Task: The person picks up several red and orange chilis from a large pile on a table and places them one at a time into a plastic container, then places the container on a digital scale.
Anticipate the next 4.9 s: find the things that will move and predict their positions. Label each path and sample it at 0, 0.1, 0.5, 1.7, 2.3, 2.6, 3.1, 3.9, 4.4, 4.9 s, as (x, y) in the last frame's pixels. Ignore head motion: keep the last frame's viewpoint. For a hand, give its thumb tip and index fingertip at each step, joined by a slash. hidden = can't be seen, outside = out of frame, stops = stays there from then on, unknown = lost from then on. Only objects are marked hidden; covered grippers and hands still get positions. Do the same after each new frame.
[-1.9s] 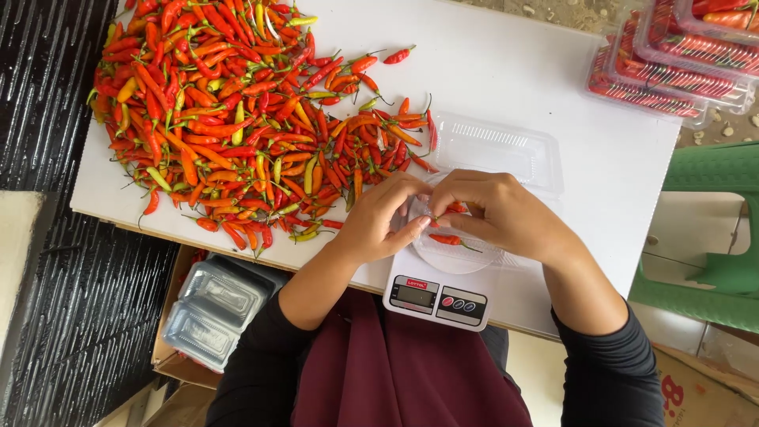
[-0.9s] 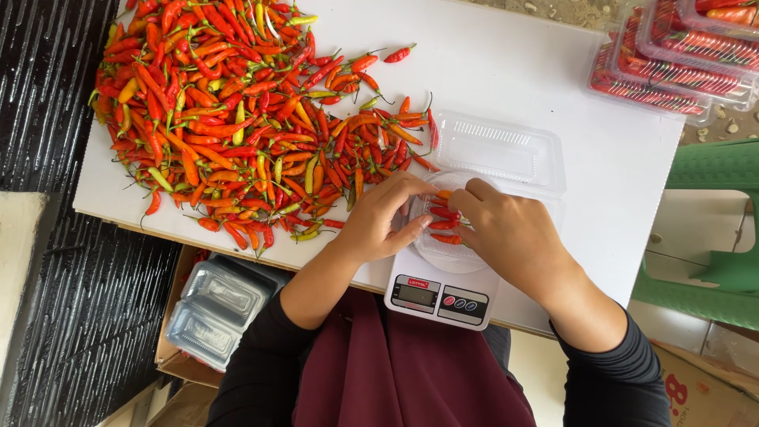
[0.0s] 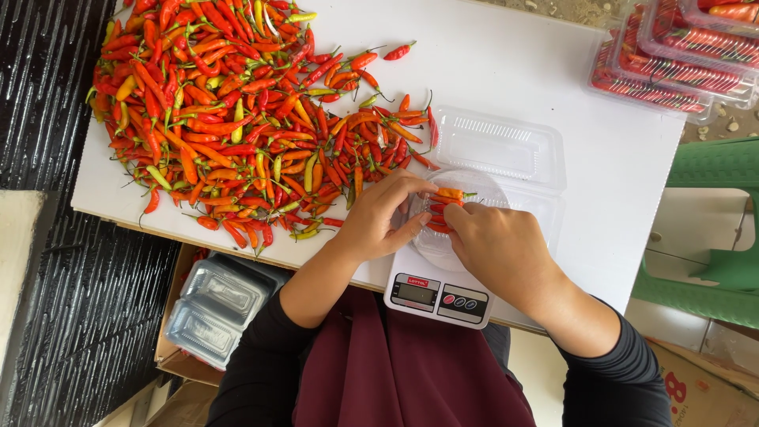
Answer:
orange-red chili: hidden hidden (477, 252) (450, 322) hidden hidden hidden hidden hidden hidden
yellow-orange chili: hidden hidden hidden hidden (538, 281) (479, 256) (445, 237) (447, 235) (435, 227) (445, 231)
right hand: (460, 227)/(461, 224) (457, 223)/(463, 219) (443, 199)/(443, 195) (488, 295)/(484, 279) (540, 294)/(509, 263) (490, 260)/(466, 236) (454, 235)/(443, 229) (470, 242)/(464, 232) (460, 238)/(456, 231) (457, 238)/(455, 232)

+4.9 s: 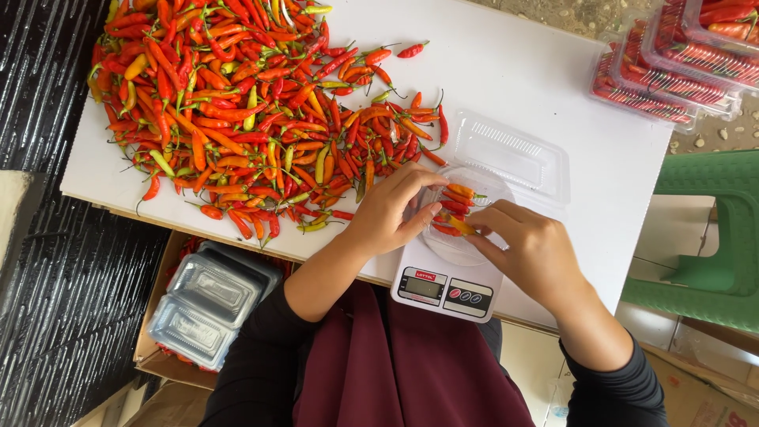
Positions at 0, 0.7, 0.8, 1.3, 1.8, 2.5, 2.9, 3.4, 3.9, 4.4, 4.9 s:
yellow-orange chili: (460, 225) (450, 236) (449, 234) (447, 235) (451, 241) (449, 237) (456, 233) (460, 244) (446, 235) stops
left hand: (439, 204)/(446, 182) (439, 205)/(445, 185) (439, 205)/(445, 185) (439, 207)/(446, 186) (440, 208)/(447, 187) (439, 207)/(446, 186) (439, 208)/(447, 187) (439, 207)/(447, 187) (438, 207)/(447, 187) (436, 206)/(444, 194) (426, 207)/(430, 203)
right hand: (471, 233)/(470, 226) (463, 241)/(467, 242) (465, 242)/(464, 243) (467, 242)/(463, 243) (472, 252)/(469, 233) (470, 238)/(470, 238) (474, 233)/(475, 236) (486, 246)/(483, 246) (471, 243)/(470, 244) (458, 231)/(458, 217) (407, 173)/(395, 151)

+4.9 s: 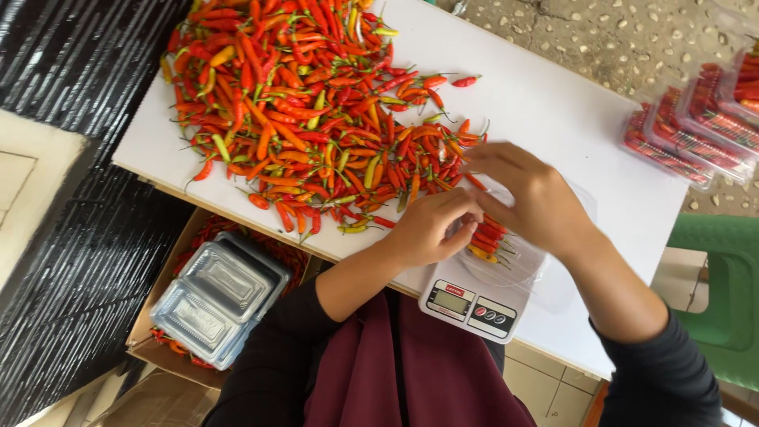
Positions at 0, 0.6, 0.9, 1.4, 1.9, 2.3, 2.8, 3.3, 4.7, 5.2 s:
handful of red and orange chilis: hidden (351, 134) (350, 138) (358, 135) (364, 132) (371, 112) (403, 109) (511, 153) (556, 239) (572, 254)
left hand: (476, 223)/(481, 221) (464, 219)/(467, 216) (463, 219)/(467, 213) (463, 220)/(467, 215) (466, 221)/(471, 214) (466, 220)/(472, 216) (469, 219)/(472, 217) (475, 221)/(483, 219) stops
right hand: (470, 189)/(463, 168) (354, 158)/(331, 120) (357, 159)/(330, 123) (363, 147)/(331, 120) (362, 127)/(334, 115) (364, 124)/(359, 106) (394, 114)/(388, 102) (498, 136)/(492, 128) (544, 249)/(545, 233) (572, 260)/(561, 248)

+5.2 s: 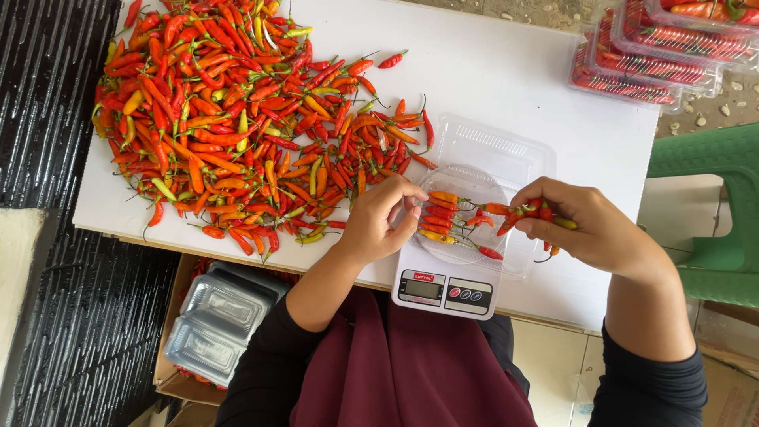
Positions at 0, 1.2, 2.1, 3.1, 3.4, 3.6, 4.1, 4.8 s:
handful of red and orange chilis: (522, 217) (496, 216) (475, 218) (476, 225) (476, 225) (468, 222) (445, 210) (473, 222)
left hand: (416, 208)/(423, 201) (421, 210)/(421, 205) (421, 210)/(427, 202) (418, 210)/(425, 201) (419, 209)/(426, 202) (420, 210)/(425, 203) (419, 210)/(425, 203) (423, 221)/(430, 219)
right hand: (523, 224)/(512, 213) (500, 219)/(486, 201) (456, 207)/(457, 186) (489, 209)/(489, 202) (481, 198)/(473, 203) (464, 206)/(463, 202) (442, 215)/(443, 210) (463, 225)/(472, 223)

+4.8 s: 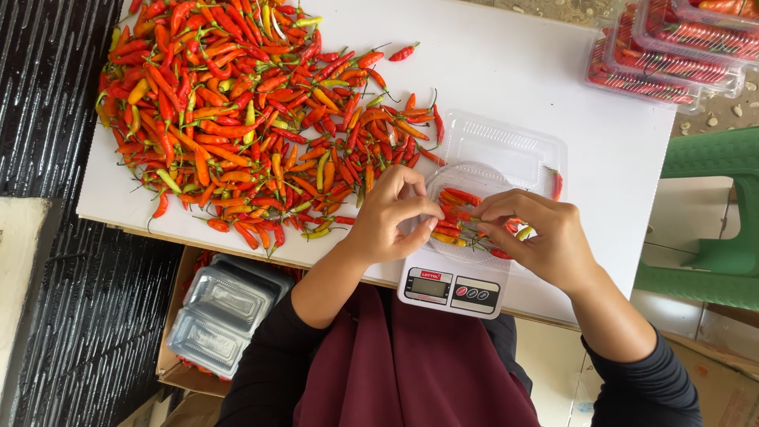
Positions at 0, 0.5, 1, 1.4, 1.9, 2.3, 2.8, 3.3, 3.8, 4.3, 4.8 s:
handful of red and orange chilis: (486, 222) (488, 222) (490, 224) (493, 225) (473, 217) (488, 221) (490, 226) (492, 226) (460, 208) (487, 224) (481, 218)
left hand: (434, 219)/(441, 217) (445, 233)/(451, 221) (444, 229)/(452, 217) (440, 221)/(445, 210) (439, 221)/(447, 214) (444, 231)/(456, 219) (448, 237)/(464, 216) (447, 235)/(459, 214) (433, 218)/(449, 199) (443, 231)/(451, 224) (444, 230)/(452, 221)
right hand: (476, 224)/(485, 222) (479, 207)/(480, 208) (497, 231)/(499, 218) (514, 232)/(514, 221) (465, 217)/(470, 219) (484, 219)/(490, 207) (507, 226)/(503, 218) (510, 214)/(514, 207) (451, 221)/(450, 225) (514, 226)/(512, 217) (497, 235)/(492, 228)

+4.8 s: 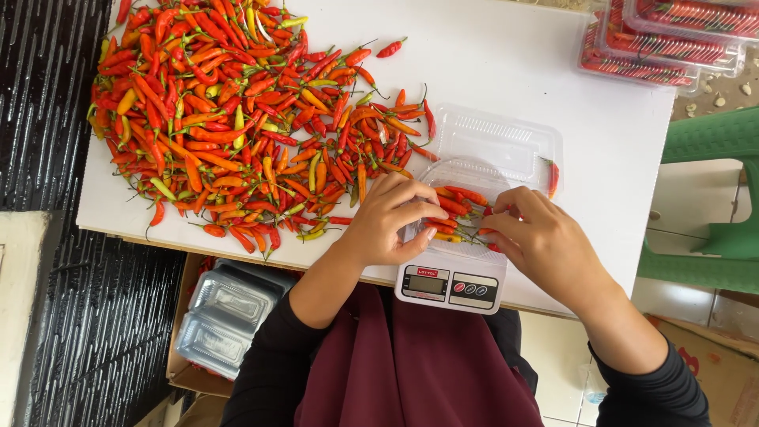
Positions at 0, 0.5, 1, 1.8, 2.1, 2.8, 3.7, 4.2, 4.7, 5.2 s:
handful of red and orange chilis: (474, 213) (474, 218) (452, 207) (467, 208) (467, 208) (467, 208) (467, 208) (467, 208) (481, 220) (485, 218)
curved red chili with orange tip: (554, 179) (554, 179) (554, 179) (557, 177) (605, 189) (462, 223) hidden hidden hidden hidden
left hand: (436, 227)/(444, 218) (432, 228)/(440, 211) (430, 227)/(437, 204) (438, 225)/(451, 220) (437, 225)/(450, 217) (430, 219)/(445, 207) (436, 229)/(447, 225) (436, 229)/(447, 224) (437, 239)/(438, 237) (434, 237)/(442, 231)
right hand: (492, 230)/(487, 223) (466, 230)/(463, 213) (459, 216)/(452, 218) (559, 190)/(556, 167) (604, 195)/(592, 178) (460, 222)/(462, 224) (492, 231)/(483, 228) (496, 220)/(493, 221) (503, 241)/(493, 235) (504, 212)/(504, 203)

